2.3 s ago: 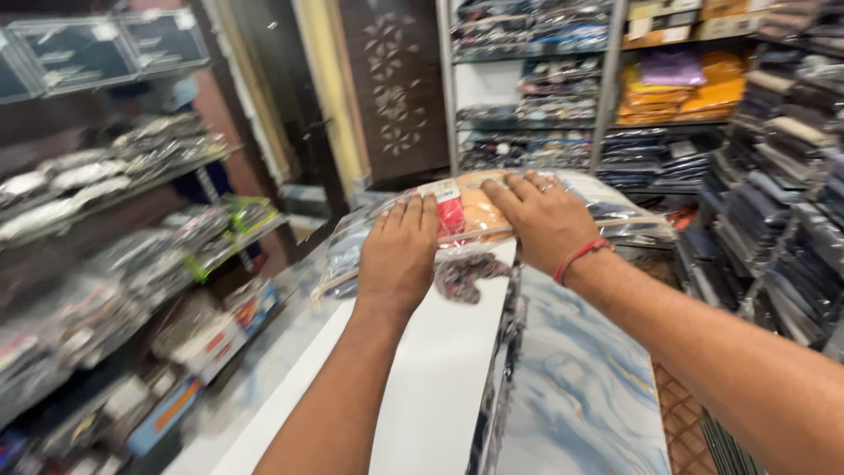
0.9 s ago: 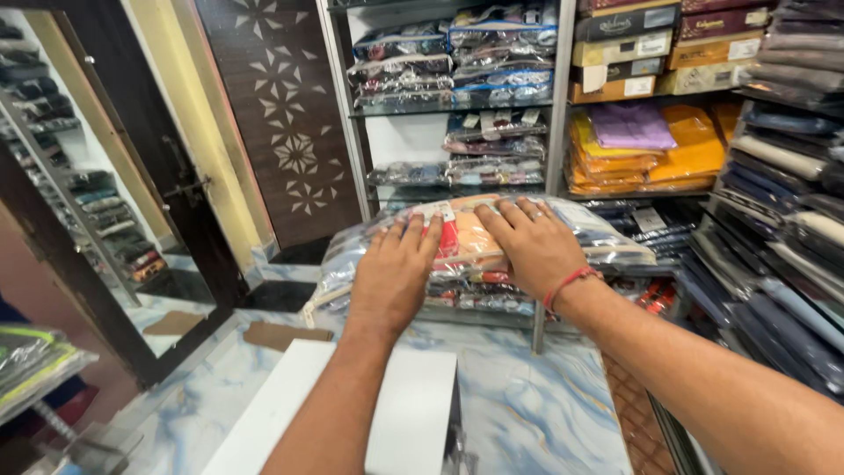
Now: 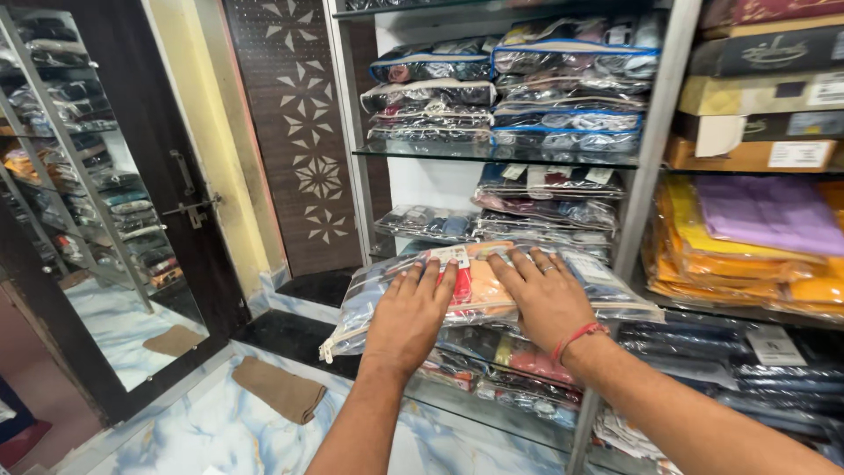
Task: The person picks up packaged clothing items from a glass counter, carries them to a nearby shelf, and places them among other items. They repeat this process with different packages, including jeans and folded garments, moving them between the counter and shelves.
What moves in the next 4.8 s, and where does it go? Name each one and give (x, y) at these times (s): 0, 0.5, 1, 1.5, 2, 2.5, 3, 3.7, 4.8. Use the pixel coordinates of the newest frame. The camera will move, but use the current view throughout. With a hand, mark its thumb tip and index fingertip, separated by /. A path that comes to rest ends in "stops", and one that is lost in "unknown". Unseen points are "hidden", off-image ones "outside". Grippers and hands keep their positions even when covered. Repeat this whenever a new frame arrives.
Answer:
clear pack of red, orange and blue garments: (477, 288) (451, 223) (450, 195) (431, 194) (406, 179) (410, 185) (420, 209) (426, 206) (429, 195)
left hand: (447, 285)/(464, 235) (424, 225)/(436, 194) (430, 201)/(437, 177) (402, 196)/(417, 177) (383, 187)/(402, 169) (393, 190)/(404, 179) (403, 222)/(414, 211) (421, 247)/(424, 216) (513, 210)/(517, 189)
right hand: (523, 304)/(495, 256) (486, 241)/(463, 209) (478, 217)/(458, 191) (449, 214)/(438, 185) (425, 195)/(418, 171) (432, 208)/(425, 181) (440, 227)/(431, 206) (442, 238)/(444, 210) (547, 212)/(599, 210)

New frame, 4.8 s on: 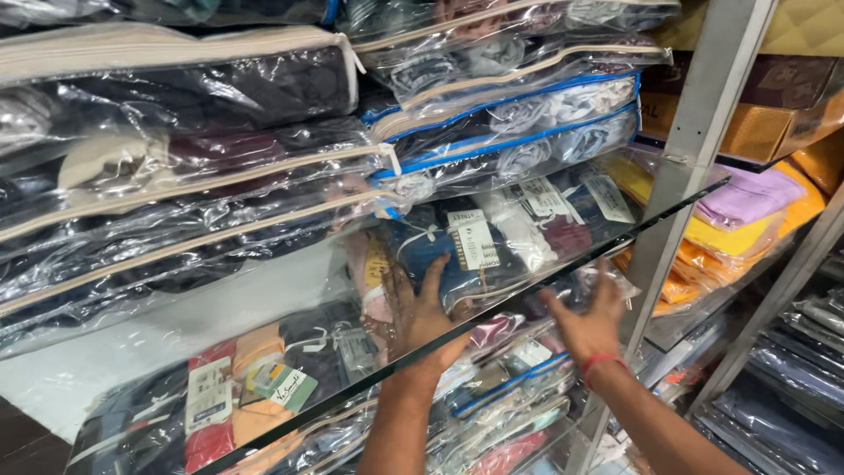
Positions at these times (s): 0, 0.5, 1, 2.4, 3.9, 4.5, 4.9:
clear pack of navy, white and maroon garments: (517, 240) (491, 227) (493, 225) (471, 257) (479, 264) stops
left hand: (466, 307)/(439, 258) (484, 327)/(447, 242) (456, 287)/(438, 246) (467, 323)/(446, 248) (440, 326)/(449, 268) (449, 321)/(452, 267) (448, 320)/(456, 266)
right hand: (534, 285)/(606, 244) (459, 235)/(549, 183) (476, 271)/(545, 196) (459, 309)/(528, 211) (452, 345)/(426, 243) stops

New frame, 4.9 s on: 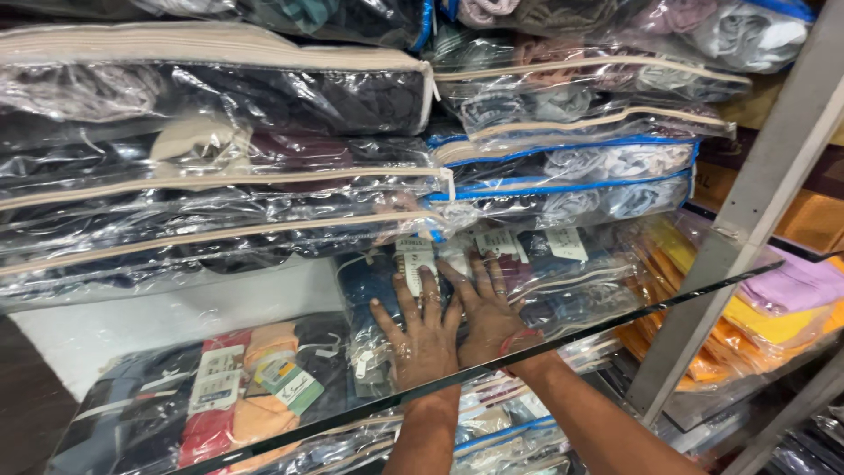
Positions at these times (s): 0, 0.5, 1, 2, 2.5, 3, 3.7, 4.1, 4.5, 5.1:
clear pack of navy, white and maroon garments: (485, 288) (491, 288) (501, 284) (507, 275) (502, 270) (499, 265) (499, 265) (499, 265) (499, 265) hidden
left hand: (440, 337)/(458, 286) (449, 362)/(449, 275) (478, 358)/(436, 269) (460, 353)/(441, 268) (421, 385)/(401, 307) (375, 390)/(367, 345) (563, 413)/(558, 357) (740, 446)/(718, 393) outside outside
right hand: (440, 358)/(435, 256) (458, 356)/(450, 256) (484, 373)/(482, 260) (430, 311)/(455, 253) (404, 302)/(447, 242) (376, 357)/(391, 302) (575, 397)/(574, 371) (747, 433)/(739, 407) outside outside

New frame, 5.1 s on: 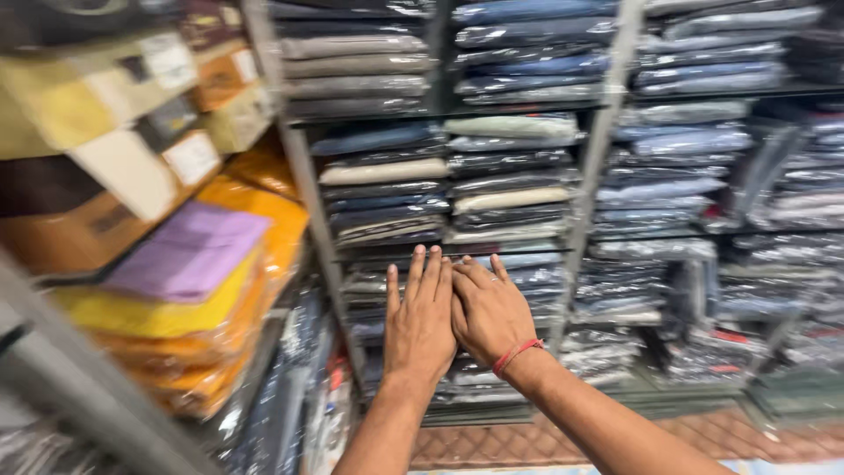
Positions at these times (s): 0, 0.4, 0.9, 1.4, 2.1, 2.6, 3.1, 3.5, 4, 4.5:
left hand: (448, 299)/(446, 257) (601, 273)/(605, 234) (771, 257)/(790, 217) outside outside outside outside outside outside outside
right hand: (453, 294)/(448, 267) (611, 266)/(607, 242) (778, 253)/(781, 224) outside outside outside outside outside outside outside

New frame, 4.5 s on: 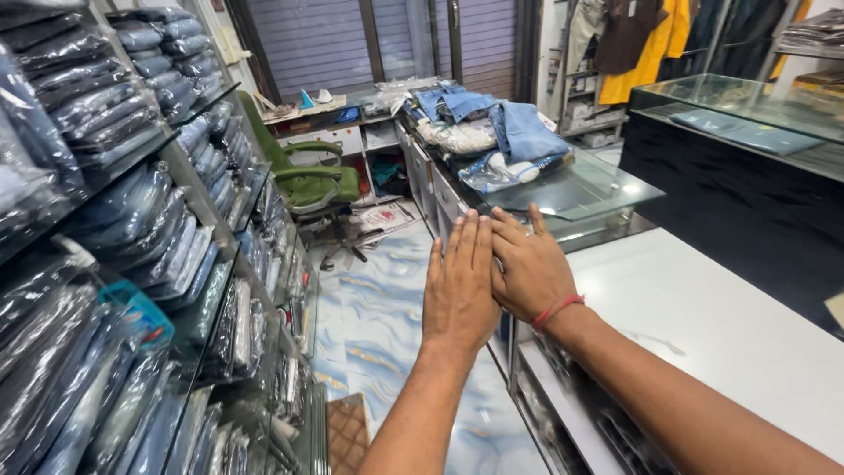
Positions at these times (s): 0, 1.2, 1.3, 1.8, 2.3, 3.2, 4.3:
left hand: (487, 266)/(482, 216) (486, 154)/(486, 126) (486, 156)/(487, 129) (500, 155)/(498, 132) (490, 154)/(491, 134) (493, 143)/(494, 130) (501, 155)/(502, 151)
right hand: (488, 257)/(480, 224) (488, 149)/(489, 133) (487, 150)/(490, 136) (503, 155)/(506, 141) (492, 149)/(496, 142) (489, 170)/(502, 159) (509, 158)/(534, 135)

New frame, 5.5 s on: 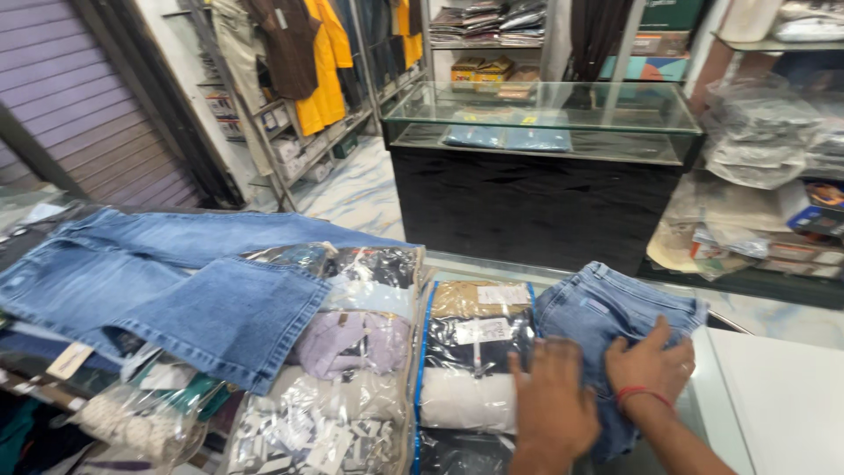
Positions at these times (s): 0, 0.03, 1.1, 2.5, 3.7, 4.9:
folded blue jeans: (617, 340) (616, 340) (648, 339) stops
clear pack of lilac, black and patterned garments: (350, 350) (350, 350) (340, 330) (528, 304) (531, 302) (538, 305)
left hand: (599, 384)/(573, 328) (572, 379)/(544, 325) (404, 357)/(372, 314) (505, 398)/(501, 314) (505, 376)/(500, 317) (505, 387)/(503, 303)
right hand: (617, 329)/(663, 299) (598, 326)/(637, 295) (378, 298)/(401, 310) (566, 350)/(535, 294) (552, 353)/(530, 296) (551, 353)/(531, 298)

